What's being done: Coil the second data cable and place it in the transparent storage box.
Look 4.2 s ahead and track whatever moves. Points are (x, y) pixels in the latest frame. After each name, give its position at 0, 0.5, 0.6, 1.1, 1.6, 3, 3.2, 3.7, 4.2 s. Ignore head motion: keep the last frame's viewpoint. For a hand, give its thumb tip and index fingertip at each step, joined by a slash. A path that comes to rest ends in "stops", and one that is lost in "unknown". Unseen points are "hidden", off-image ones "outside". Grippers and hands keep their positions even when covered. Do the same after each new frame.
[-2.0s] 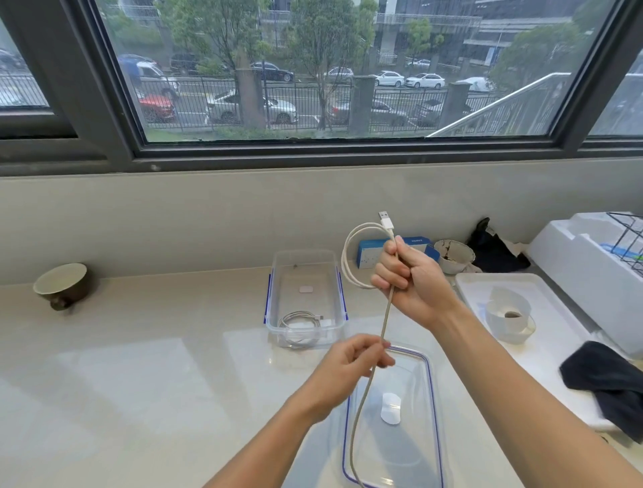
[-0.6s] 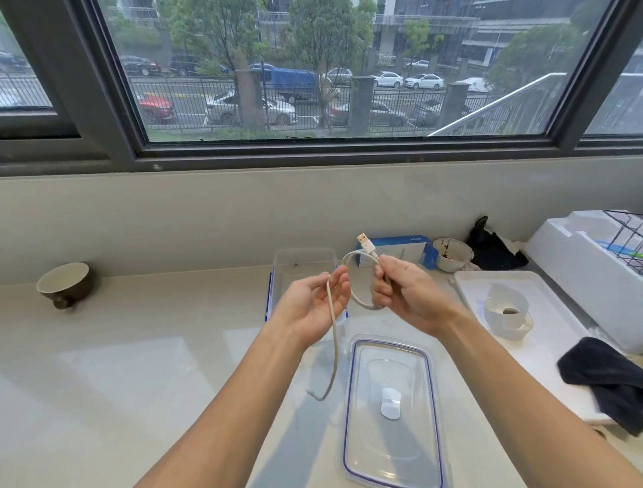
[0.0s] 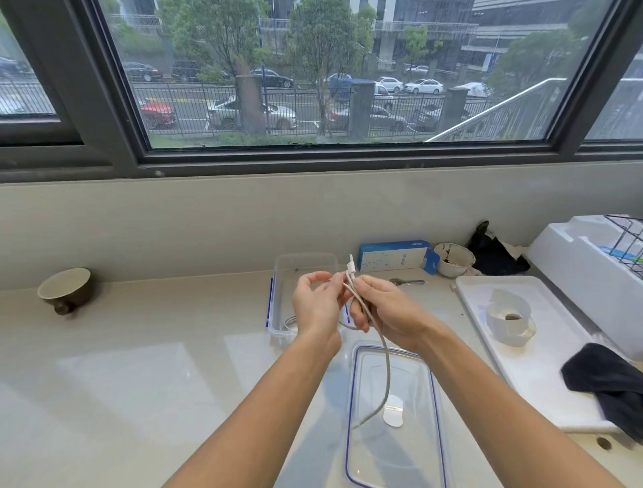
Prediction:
white USB data cable: (354, 297) (357, 298) (357, 298) (355, 305) (380, 272) (350, 309) (351, 312) (344, 310) (341, 310)
left hand: (341, 275)/(332, 275) (352, 280)/(336, 269) (351, 280)/(349, 278) (335, 271)/(348, 297) (335, 326)/(349, 343) (326, 301)/(330, 298) (333, 311)/(347, 303) (337, 302)/(326, 275) (330, 304)/(333, 287)
right hand: (354, 279)/(341, 292) (370, 266)/(375, 286) (372, 265)/(376, 285) (367, 269)/(361, 292) (410, 248)/(401, 265) (373, 274)/(372, 294) (372, 276)/(369, 295) (367, 276)/(361, 294) (364, 275)/(356, 294)

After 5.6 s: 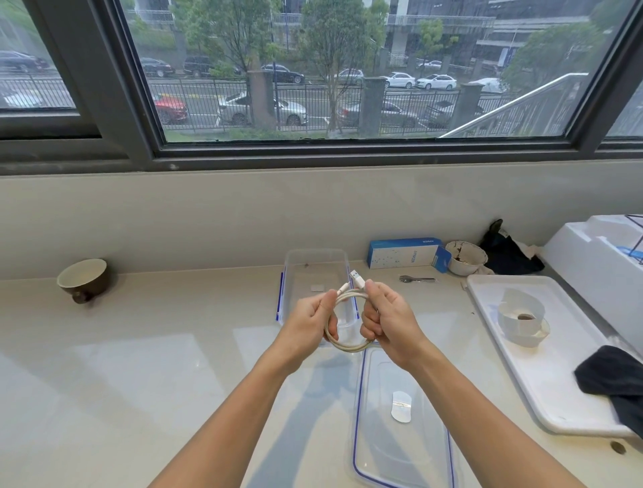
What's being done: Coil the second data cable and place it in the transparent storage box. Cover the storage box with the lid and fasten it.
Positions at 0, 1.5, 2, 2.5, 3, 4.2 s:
white USB data cable: (349, 319) (316, 282) (321, 290) (322, 295) (323, 292) (317, 285)
left hand: (334, 290)/(339, 321) (300, 260)/(302, 268) (297, 269)/(303, 271) (303, 277)/(305, 276) (311, 269)/(312, 269) (357, 409)/(359, 395)
right hand: (366, 282)/(355, 293) (325, 272)/(323, 263) (335, 276)/(329, 276) (332, 281)/(332, 279) (323, 276)/(324, 278) (449, 441)/(451, 419)

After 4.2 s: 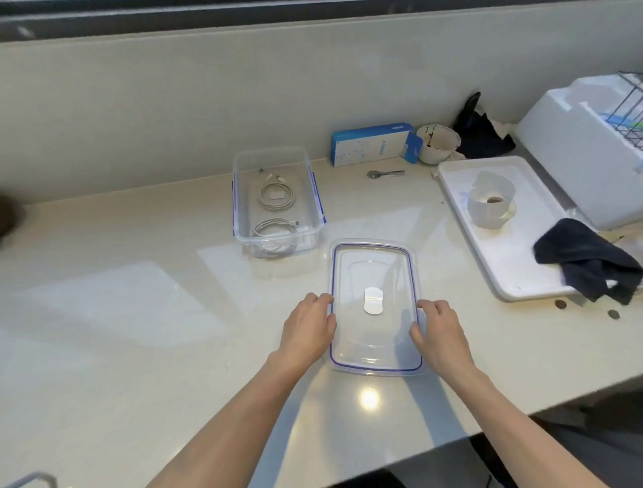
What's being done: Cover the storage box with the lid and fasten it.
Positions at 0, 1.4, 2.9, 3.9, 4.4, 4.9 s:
clear lid with blue seal: (374, 306) (372, 220) (280, 188) (285, 210) stops
left hand: (330, 310)/(331, 296) (372, 200)/(361, 198) (233, 166)/(239, 158) (241, 182)/(236, 177) (240, 177)/(231, 177) (243, 183)/(237, 196)
right hand: (418, 323)/(420, 304) (410, 243)/(407, 228) (307, 165)/(312, 159) (309, 183)/(315, 179) (303, 181)/(321, 181) (302, 183)/(309, 187)

